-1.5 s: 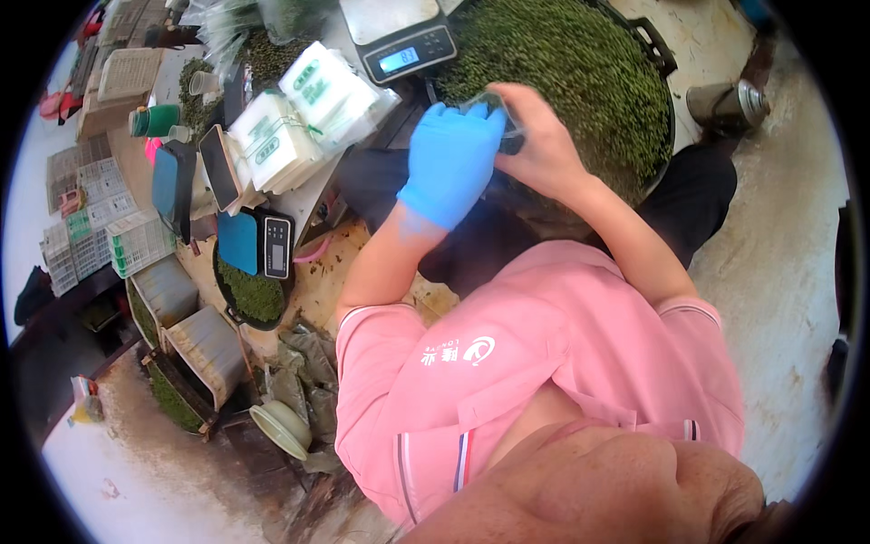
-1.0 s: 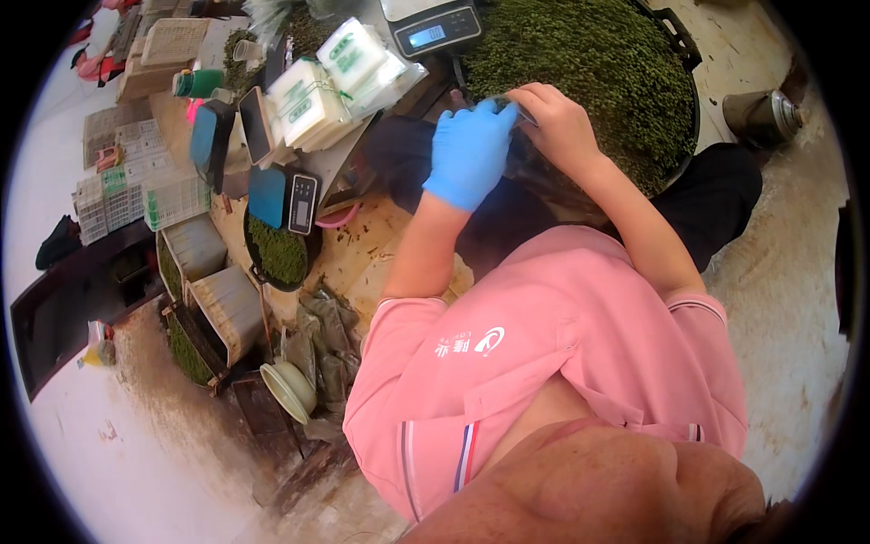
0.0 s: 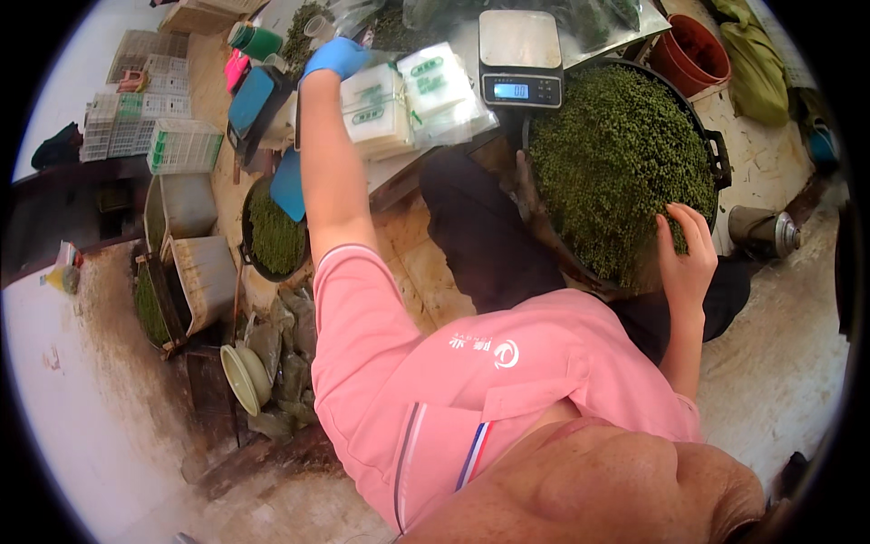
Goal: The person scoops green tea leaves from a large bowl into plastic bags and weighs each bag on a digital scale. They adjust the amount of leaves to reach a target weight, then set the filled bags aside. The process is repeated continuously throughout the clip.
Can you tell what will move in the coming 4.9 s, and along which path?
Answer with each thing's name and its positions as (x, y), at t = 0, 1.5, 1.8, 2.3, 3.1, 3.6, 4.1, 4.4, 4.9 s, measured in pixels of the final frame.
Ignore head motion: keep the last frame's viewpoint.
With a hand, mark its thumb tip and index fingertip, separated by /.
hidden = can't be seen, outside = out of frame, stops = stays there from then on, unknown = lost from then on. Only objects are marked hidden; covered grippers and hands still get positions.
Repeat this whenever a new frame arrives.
small clear plastic bag of green leaves: hidden (524, 49) (524, 49) (522, 55) (511, 60) (498, 69) (506, 68) (509, 69) (513, 71)
left hand: (360, 56)/(357, 53) (474, 114)/(459, 93) (499, 83)/(491, 73) (504, 72)/(503, 72) (503, 79)/(496, 74) (498, 81)/(492, 76) (548, 131)/(544, 120) (509, 117)/(506, 107) (509, 83)/(505, 72)
right hand: (664, 218)/(673, 209) (645, 185)/(654, 176) (649, 190)/(657, 182) (643, 184)/(652, 176) (536, 85)/(529, 71) (517, 72)/(522, 60) (522, 65)/(524, 59) (604, 70)/(599, 58) (641, 121)/(636, 108)

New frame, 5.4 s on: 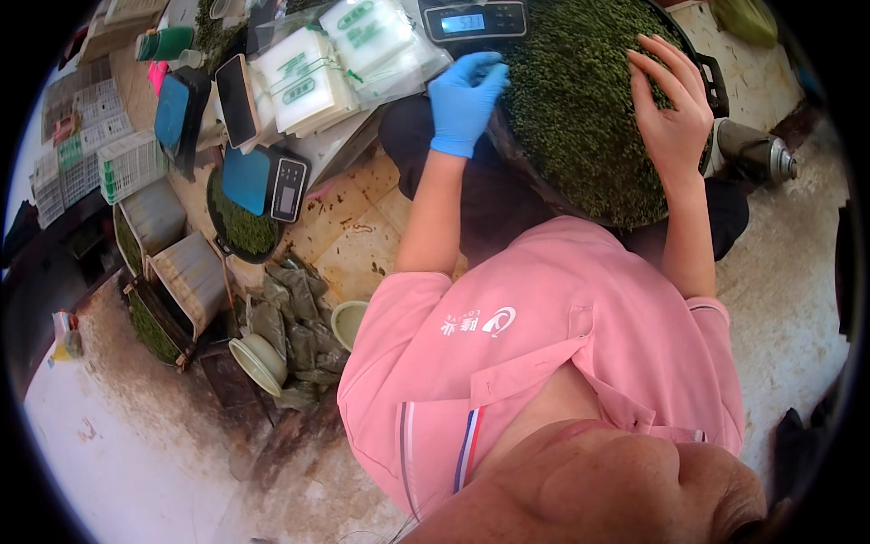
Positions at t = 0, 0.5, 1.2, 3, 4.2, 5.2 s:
small clear plastic bag of green leaves: (466, 3) outside outside (276, 19) stops
left hand: (504, 70)/(498, 57) (484, 36)/(472, 4) outside outside outside (454, 13)/(443, 2)
right hand: (636, 65)/(633, 53) outside outside (605, 61)/(610, 47) unknown

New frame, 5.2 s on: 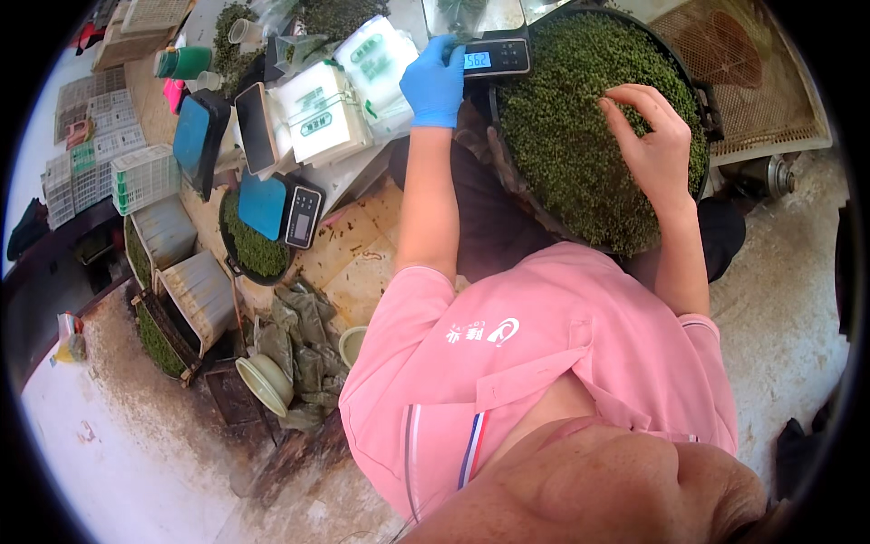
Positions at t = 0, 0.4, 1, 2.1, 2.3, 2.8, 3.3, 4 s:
left hand: (462, 49)/(451, 38) (531, 121)/(529, 102) (459, 48)/(449, 41) (460, 38)/(451, 35) (456, 34)/(449, 36) (477, 56)/(457, 35) (483, 67)/(469, 52) (462, 45)/(468, 35)
right hand: (608, 104)/(613, 94) (610, 106)/(615, 96) (613, 109)/(619, 101) (526, 47)/(532, 31) (535, 50)/(543, 40) (503, 34)/(505, 19) (499, 24)/(500, 13) (470, 38)/(466, 10)

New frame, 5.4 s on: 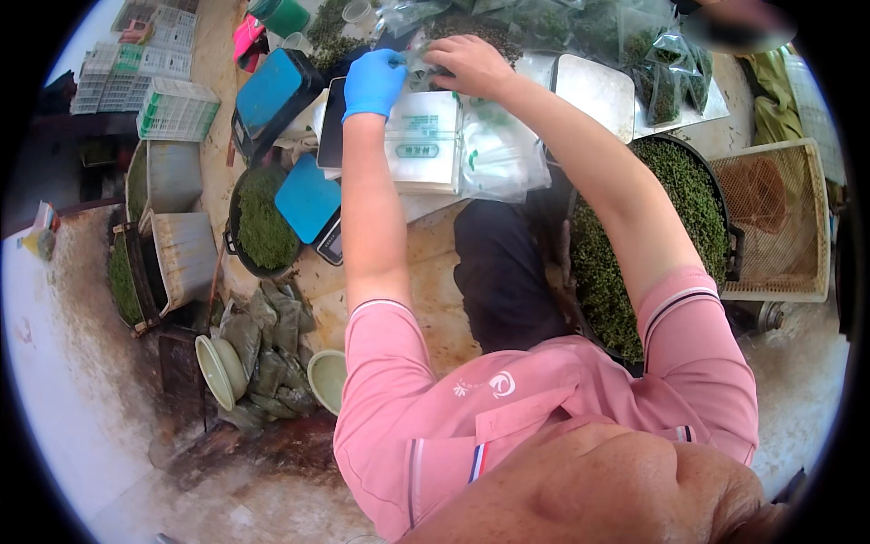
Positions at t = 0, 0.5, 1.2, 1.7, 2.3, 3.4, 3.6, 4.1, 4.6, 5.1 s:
small clear plastic bag of green leaves: (420, 65) (598, 24) (720, 264) (691, 263) hidden hidden hidden hidden hidden hidden
small clear plastic bag of green leaves: hidden hidden hidden hidden hidden (640, 168) (666, 207) (666, 207) (613, 123) (601, 121)
left hand: (403, 64)/(399, 56) (442, 144)/(437, 126) (466, 215)/(441, 194) (448, 208)/(425, 189) (518, 199)/(498, 177) (622, 141)/(602, 106) (624, 187)/(608, 156) (602, 214)/(588, 184) (585, 120)/(580, 115) (601, 176)/(599, 168)
right hand: (435, 75)/(426, 55) (646, 27)/(636, 19) (729, 260)/(730, 257) (683, 272)/(693, 261) (749, 283)/(752, 279) (682, 274)/(685, 263) (504, 328)/(472, 300) (492, 337)/(473, 280) (649, 313)/(662, 282) (646, 314)/(653, 290)

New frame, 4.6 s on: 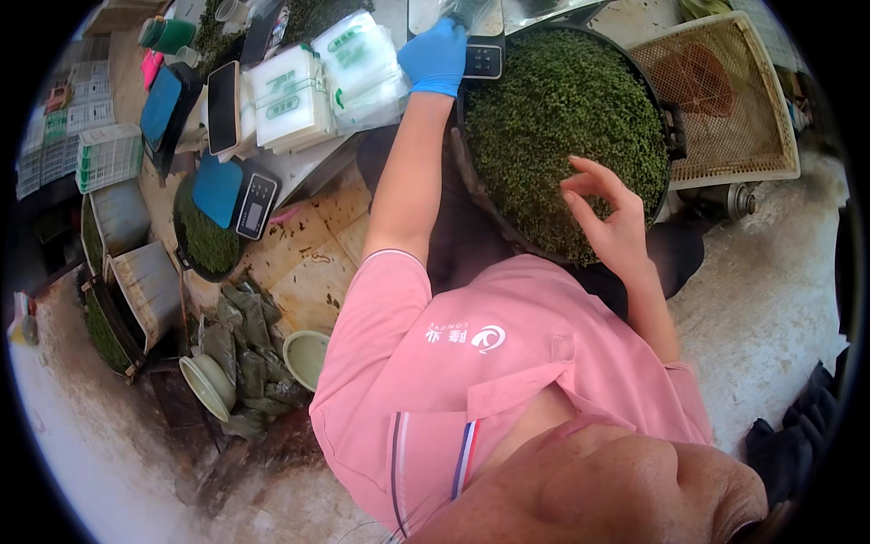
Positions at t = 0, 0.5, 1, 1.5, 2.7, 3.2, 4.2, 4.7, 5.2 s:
small clear plastic bag of green leaves: (464, 12) (463, 20) (463, 17) (460, 25) (460, 29) (457, 32) (458, 31) (464, 29) (461, 16)
left hand: (455, 27)/(450, 25) (480, 73)/(477, 66) (453, 26)/(446, 16) (444, 37)/(443, 26) (454, 40)/(443, 41) (436, 59)/(425, 51) (464, 41)/(454, 22) (463, 29)/(455, 24) (463, 24)/(455, 24)
right hand: (568, 198)/(572, 158) (567, 201)/(566, 171) (571, 203)/(572, 179) (565, 203)/(565, 181) unknown

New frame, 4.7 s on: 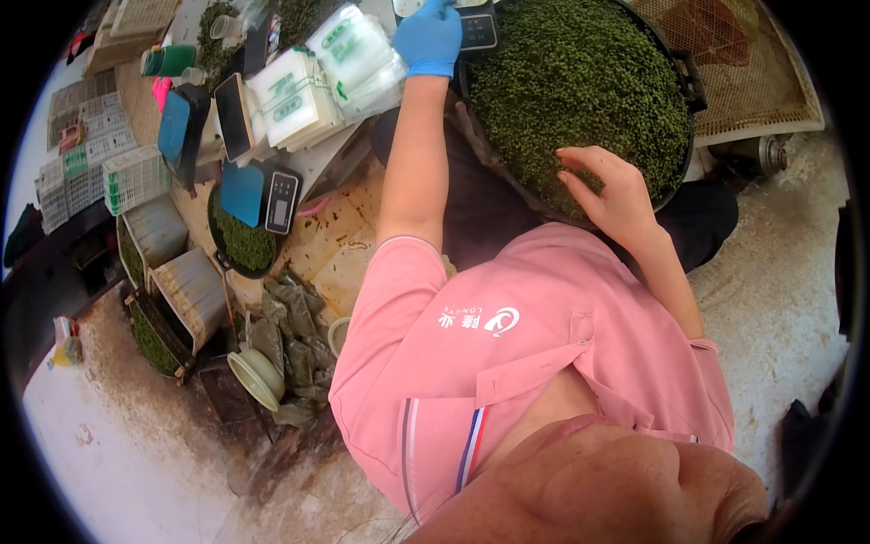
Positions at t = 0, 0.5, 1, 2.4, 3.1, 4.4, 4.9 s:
small clear plastic bag of green leaves: (450, 4) outside outside stops
left hand: (449, 4)/(440, 1) outside/(441, 0) outside (432, 14)/(426, 10) (447, 62)/(442, 58) (458, 23)/(451, 0) (430, 6)/outside
right hand: (568, 176)/(564, 153) (569, 176)/(566, 153) (568, 176)/(567, 155) (451, 10)/(449, 7) outside (471, 1)/outside (440, 2)/outside

